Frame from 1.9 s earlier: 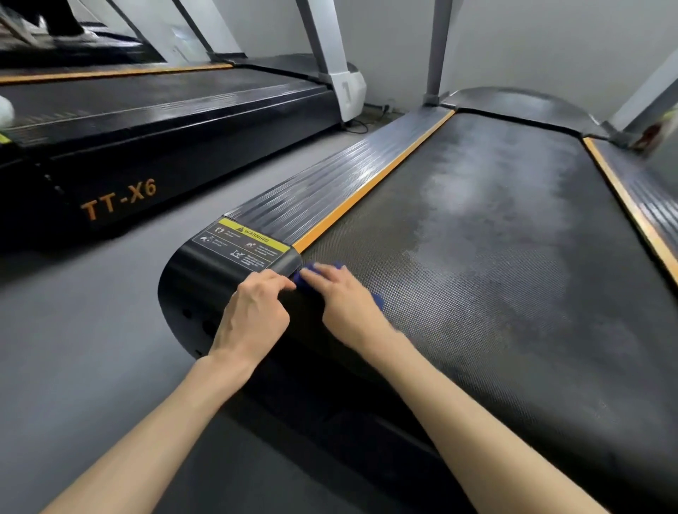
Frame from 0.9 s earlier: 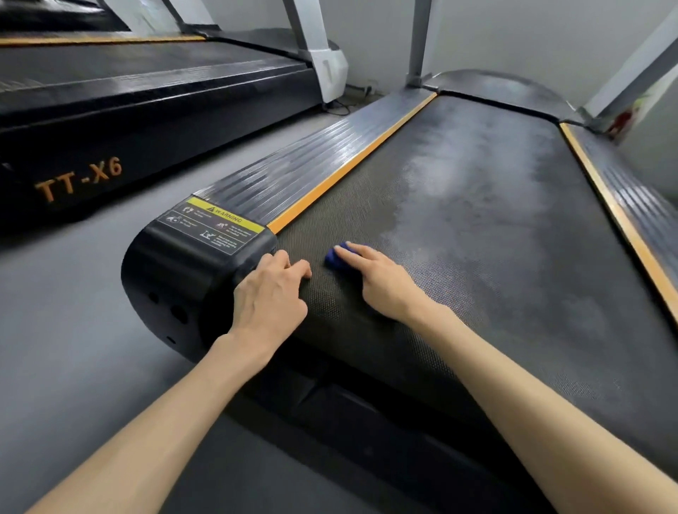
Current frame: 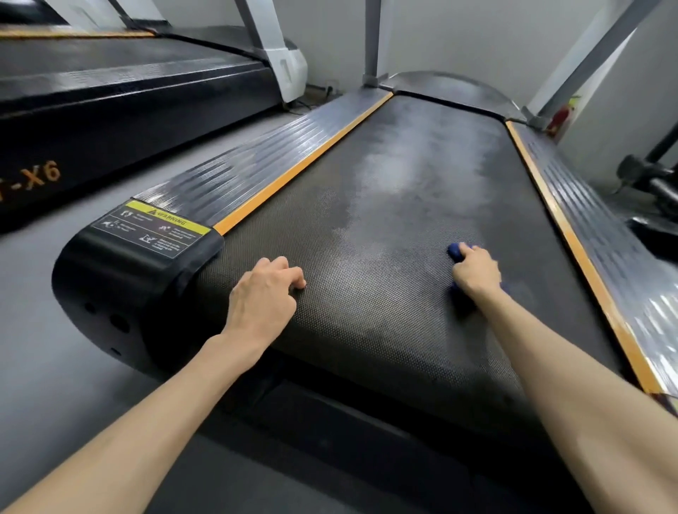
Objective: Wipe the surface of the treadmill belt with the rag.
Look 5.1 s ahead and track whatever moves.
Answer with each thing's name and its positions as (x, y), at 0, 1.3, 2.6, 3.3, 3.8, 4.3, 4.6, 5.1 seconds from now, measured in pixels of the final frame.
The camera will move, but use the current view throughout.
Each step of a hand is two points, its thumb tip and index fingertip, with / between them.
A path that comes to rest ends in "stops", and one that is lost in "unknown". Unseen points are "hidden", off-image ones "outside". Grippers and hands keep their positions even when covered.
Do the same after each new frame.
blue rag: (464, 261) (306, 283) (441, 313) (455, 316) (457, 324) (443, 286) (483, 273) (509, 276)
left hand: (282, 281)/(304, 274) (234, 286)/(268, 257) (320, 308)/(356, 291) (359, 304)/(371, 302) (389, 307)/(369, 312) (385, 302)/(366, 314) (385, 297)/(370, 306) (385, 299)/(369, 307)
right hand: (465, 271)/(458, 252) (285, 280)/(286, 260) (433, 327)/(428, 290) (455, 334)/(446, 292) (475, 338)/(454, 298) (462, 299)/(438, 270) (488, 283)/(478, 258) (516, 287)/(505, 258)

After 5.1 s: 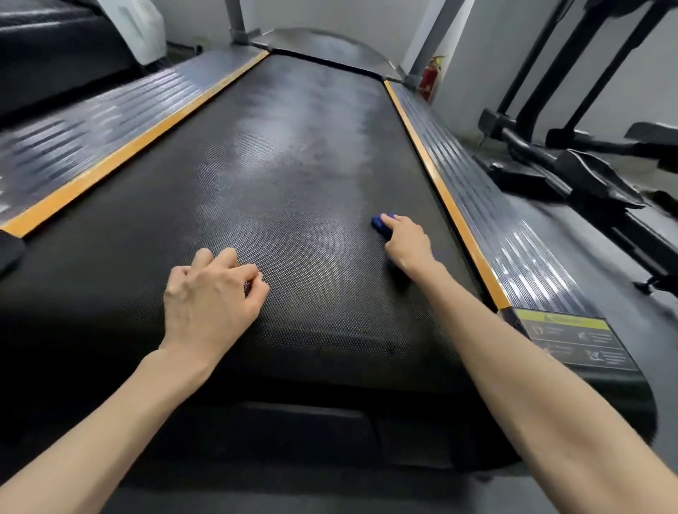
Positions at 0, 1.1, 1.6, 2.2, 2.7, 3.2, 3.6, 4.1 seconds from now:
blue rag: (388, 229) (372, 247) (376, 249) (443, 283) (440, 285) (414, 325) (413, 317) (451, 324)
left hand: (258, 276)/(244, 288) (266, 272)/(251, 289) (264, 272)/(251, 292) (266, 267)/(252, 284) (262, 271)/(250, 285) (258, 272)/(248, 281) (256, 276)/(253, 276) (228, 301)/(240, 281)
right hand: (394, 238)/(382, 212) (387, 250)/(364, 222) (390, 249)/(363, 221) (452, 283)/(446, 267) (452, 285)/(440, 257) (381, 321)/(370, 302) (405, 335)/(398, 297) (455, 337)/(447, 302)

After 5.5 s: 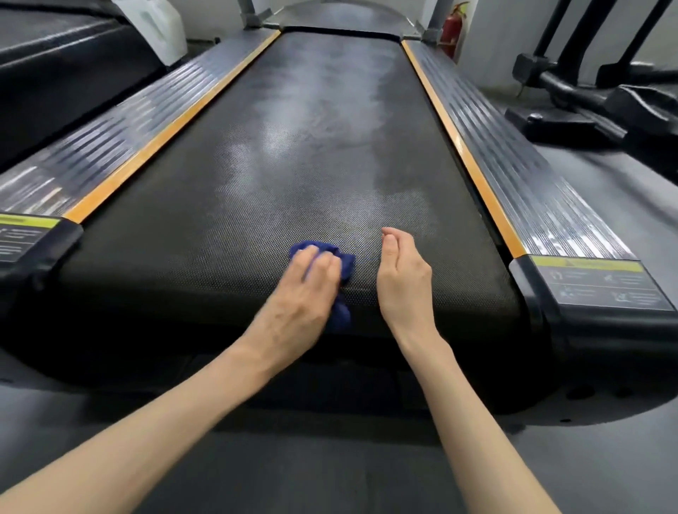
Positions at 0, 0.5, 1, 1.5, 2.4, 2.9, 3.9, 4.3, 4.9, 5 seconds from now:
blue rag: (326, 273) (278, 269) (252, 266) (225, 260) (233, 218) (214, 240) (173, 249) (196, 256) (258, 257) (328, 260)
left hand: (312, 284)/(322, 259) (275, 274)/(275, 251) (256, 284)/(260, 260) (219, 275)/(230, 258) (236, 224)/(240, 220) (212, 260)/(222, 234) (15, 321)/(57, 275) (33, 311)/(76, 273) (169, 291)/(198, 262) (169, 292)/(197, 267)
right hand: (390, 235)/(384, 228) (330, 234)/(329, 218) (309, 239)/(299, 210) (297, 241)/(283, 221) (318, 236)/(297, 217) (316, 240)/(296, 216) (120, 257)/(134, 222) (184, 279)/(182, 260) (248, 265)/(232, 229) (323, 266)/(312, 228)

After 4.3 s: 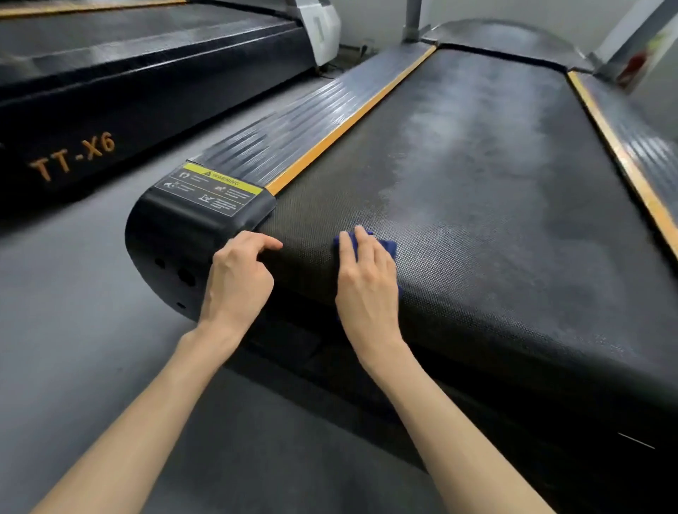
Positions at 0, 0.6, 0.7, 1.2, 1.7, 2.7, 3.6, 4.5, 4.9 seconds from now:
blue rag: (368, 252) (420, 269) (494, 293) (545, 313) (579, 331) (565, 329) (624, 291) (649, 320) (612, 342)
left hand: (240, 263)/(273, 239) (344, 278)/(369, 259) (344, 279)/(366, 263) (349, 272)/(360, 265) (382, 276)/(398, 265) (438, 288)/(455, 288) (436, 286)/(451, 288) stops
right hand: (356, 271)/(349, 252) (411, 275)/(403, 236) (489, 298)/(483, 256) (561, 312)/(539, 268) (600, 333)/(572, 285) (574, 334)/(542, 285) (619, 276)/(618, 264) (662, 317)/(636, 271) (606, 340)/(600, 296)

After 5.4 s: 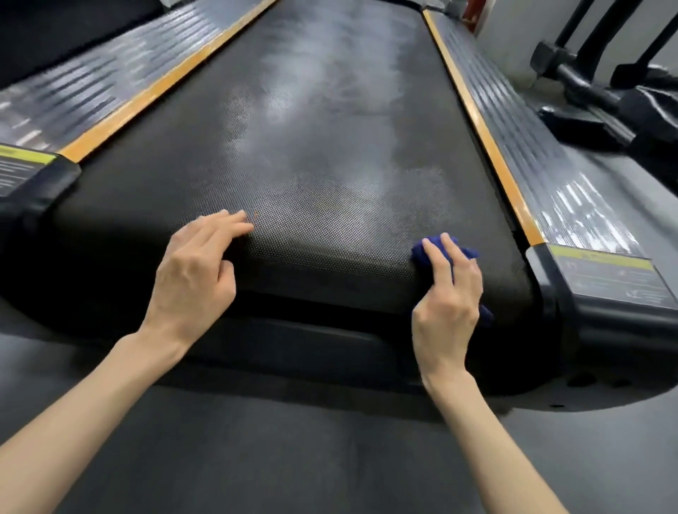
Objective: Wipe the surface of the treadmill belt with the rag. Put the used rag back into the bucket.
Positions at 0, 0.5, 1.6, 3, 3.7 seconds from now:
blue rag: (449, 269) (189, 216) (116, 208) hidden hidden
left hand: (211, 262)/(243, 222) (58, 303)/(97, 281) (44, 229)/(78, 214) unknown
right hand: (439, 282)/(434, 243) (162, 232)/(163, 215) (142, 212)/(91, 153) unknown

